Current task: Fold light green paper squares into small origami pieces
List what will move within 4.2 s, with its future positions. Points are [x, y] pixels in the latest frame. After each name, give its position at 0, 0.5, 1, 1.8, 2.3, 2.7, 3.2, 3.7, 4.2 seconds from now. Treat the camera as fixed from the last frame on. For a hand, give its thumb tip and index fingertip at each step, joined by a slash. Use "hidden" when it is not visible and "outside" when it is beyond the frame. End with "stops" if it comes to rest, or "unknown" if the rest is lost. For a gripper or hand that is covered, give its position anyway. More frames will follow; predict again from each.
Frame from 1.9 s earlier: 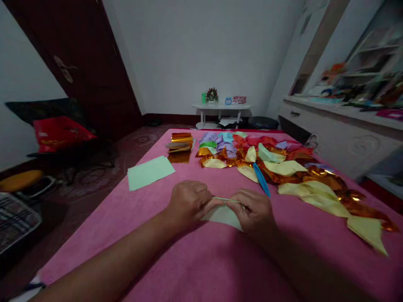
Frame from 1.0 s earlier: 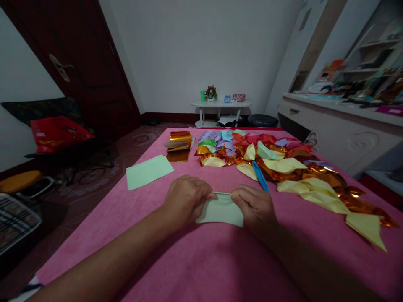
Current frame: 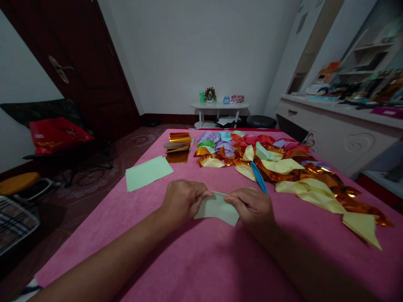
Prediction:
light green paper sheet: [218, 208] [223, 180] [210, 185] [224, 197] [221, 205] [218, 200] [220, 199] [215, 198] [213, 215]
left hand: [211, 194]/[203, 202] [202, 180]/[191, 194] [218, 192]/[214, 200] [211, 186]/[217, 183] [220, 201]/[220, 188] [215, 196]/[217, 180] [219, 199]/[217, 183] [210, 186]/[214, 182] [215, 194]/[215, 199]
right hand: [227, 197]/[229, 204] [237, 194]/[241, 204] [218, 212]/[220, 218] [232, 186]/[236, 178] [226, 190]/[225, 187] [226, 187]/[220, 192] [223, 192]/[227, 198] [223, 196]/[220, 191] [222, 198]/[225, 185]

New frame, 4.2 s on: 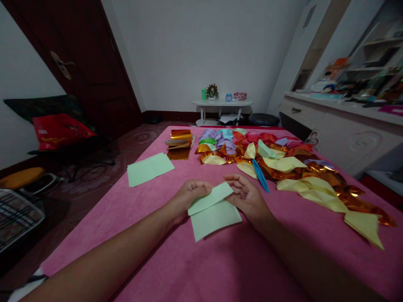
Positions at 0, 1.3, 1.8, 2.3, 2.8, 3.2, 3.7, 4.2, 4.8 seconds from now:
light green paper sheet: [213, 211] [215, 196] [216, 195] [219, 193] [219, 191] [221, 201] [217, 208] [217, 206] [216, 195]
left hand: [216, 190]/[216, 196] [214, 185]/[213, 190] [207, 179]/[212, 186] [203, 186]/[209, 180] [209, 180]/[203, 164] [209, 191]/[208, 188] [202, 198]/[210, 199] [197, 219]/[211, 201] [206, 197]/[205, 211]
right hand: [223, 194]/[226, 182] [230, 183]/[229, 195] [228, 185]/[230, 192] [237, 187]/[233, 188] [231, 182]/[236, 174] [227, 185]/[229, 185] [236, 198]/[228, 201] [240, 220]/[229, 206] [233, 200]/[230, 204]

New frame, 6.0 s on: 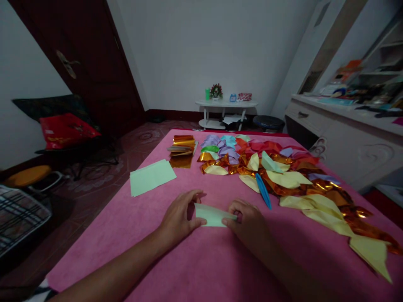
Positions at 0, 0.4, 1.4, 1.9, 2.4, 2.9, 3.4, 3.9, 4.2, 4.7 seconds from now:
light green paper sheet: [213, 216] [210, 184] [210, 185] [212, 185] [212, 184] [214, 185] [215, 184] [215, 185] [214, 185] [211, 190]
left hand: [206, 221]/[203, 194] [204, 182]/[200, 166] [207, 195]/[205, 187] [204, 184]/[209, 190] [206, 187]/[208, 194] [205, 188]/[206, 192] [203, 187]/[203, 191] [203, 188]/[201, 192] [203, 190]/[200, 193] [198, 192]/[194, 193]
right hand: [228, 219]/[232, 220] [215, 189]/[219, 180] [220, 188]/[224, 187] [223, 188]/[228, 188] [228, 181]/[226, 186] [227, 183]/[230, 189] [229, 183]/[235, 189] [230, 182]/[233, 189] [229, 183]/[233, 190] [223, 189]/[232, 192]

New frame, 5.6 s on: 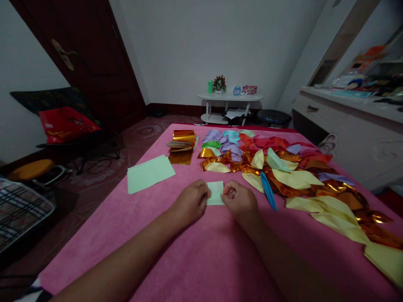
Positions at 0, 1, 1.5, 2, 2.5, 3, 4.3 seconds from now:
light green paper sheet: [215, 193] [212, 194] [214, 194] [205, 193] [206, 191] [212, 193] [219, 188]
left hand: [204, 198]/[211, 200] [206, 206]/[207, 199] [204, 201]/[202, 197] [253, 241]/[242, 193] [230, 241]/[219, 191] [208, 236]/[204, 194] [216, 198]/[213, 194]
right hand: [225, 195]/[226, 195] [226, 193]/[224, 193] [180, 233]/[197, 189] [210, 219]/[215, 191] [219, 223]/[218, 196] [207, 220]/[199, 196] [222, 199]/[227, 180]

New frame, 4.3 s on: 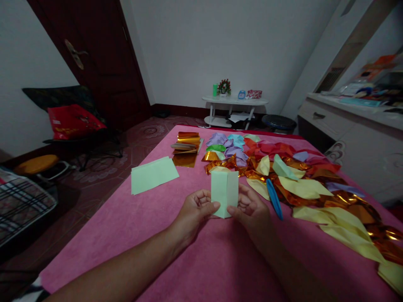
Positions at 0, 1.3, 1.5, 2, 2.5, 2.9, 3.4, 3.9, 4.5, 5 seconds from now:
light green paper sheet: [224, 194] [214, 210] [214, 210] [211, 206] [210, 206] stops
left hand: [222, 204]/[218, 199] [203, 210]/[213, 213] [201, 221]/[216, 224] [209, 221]/[208, 224] [210, 217]/[204, 222] [208, 226]/[206, 229] [207, 223]/[200, 226] [206, 222]/[200, 227] [205, 222]/[201, 219] [209, 226]/[207, 224]
right hand: [228, 206]/[232, 185] [234, 220]/[224, 219] [233, 224]/[222, 222] [225, 227]/[220, 226] [222, 226]/[220, 227] [222, 230]/[219, 231] [222, 230]/[220, 231] [221, 230]/[214, 223] [221, 231]/[210, 233] [233, 234]/[215, 222]

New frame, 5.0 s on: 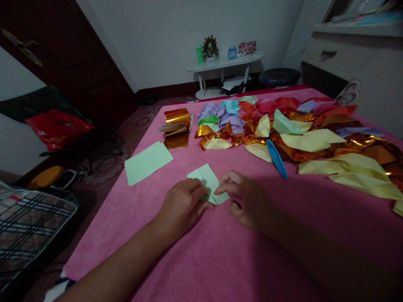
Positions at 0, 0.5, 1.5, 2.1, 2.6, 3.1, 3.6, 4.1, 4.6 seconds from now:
light green paper sheet: [208, 184] [215, 178] [217, 182] [216, 183] [217, 182] [220, 184] [222, 183] [220, 181] [227, 204]
left hand: [210, 199]/[208, 198] [203, 189]/[209, 188] [207, 208]/[210, 211] [210, 203]/[209, 207] [214, 203]/[216, 205] [215, 202]/[206, 185] [221, 204]/[216, 180] [206, 179]/[199, 172] [222, 194]/[211, 187]
right hand: [236, 203]/[215, 195] [230, 187]/[218, 188] [222, 199]/[222, 205] [223, 196]/[226, 200] [223, 195]/[224, 200] [227, 194]/[226, 173] [226, 193]/[226, 161] [229, 180]/[228, 178] [213, 190]/[217, 191]

